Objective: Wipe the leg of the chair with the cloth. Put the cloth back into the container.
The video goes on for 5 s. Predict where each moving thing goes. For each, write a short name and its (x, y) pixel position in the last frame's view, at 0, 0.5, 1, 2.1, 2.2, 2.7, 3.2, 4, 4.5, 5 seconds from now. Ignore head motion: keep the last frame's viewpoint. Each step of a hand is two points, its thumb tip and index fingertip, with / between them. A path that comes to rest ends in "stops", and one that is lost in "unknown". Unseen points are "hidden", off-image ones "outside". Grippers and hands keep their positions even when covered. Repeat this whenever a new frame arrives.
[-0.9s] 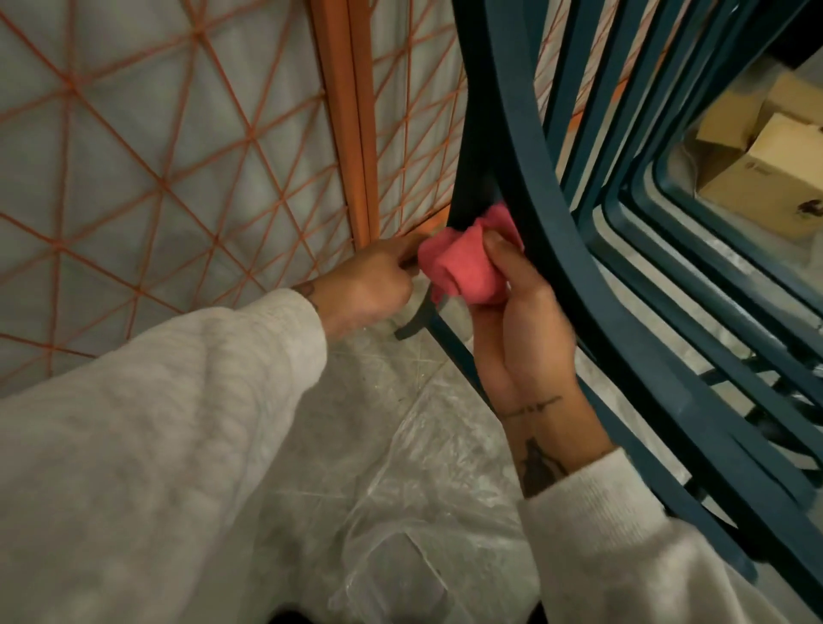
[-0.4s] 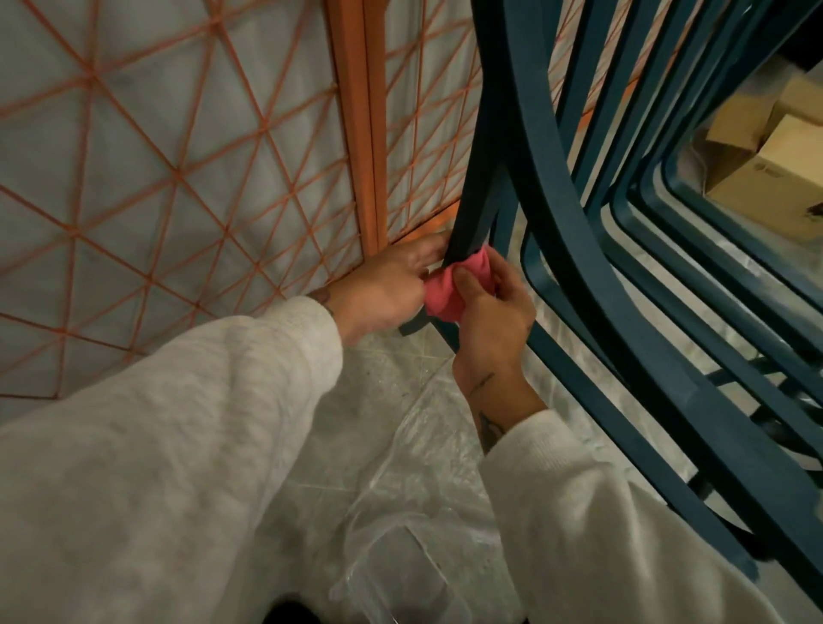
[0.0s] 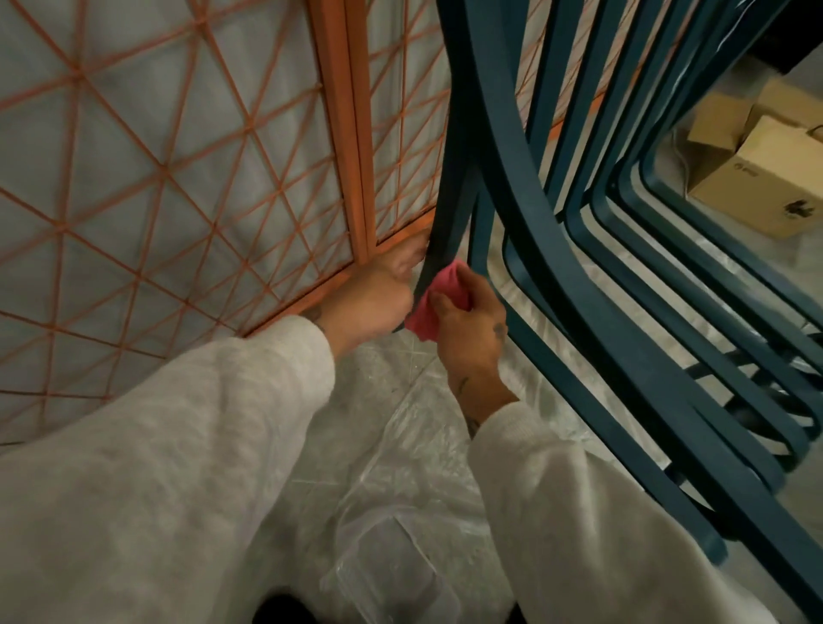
pink cloth: (435, 301) (470, 372) (537, 444) outside outside outside outside outside (397, 605) (389, 584)
left hand: (413, 305)/(436, 232) (435, 434)/(437, 397) (475, 484)/(476, 461) outside outside outside outside outside (359, 605)/(379, 576) (368, 586)/(373, 561)
right hand: (443, 286)/(463, 254) (488, 416)/(462, 371) (541, 491)/(521, 441) outside outside outside outside outside outside (412, 611)/(403, 603)

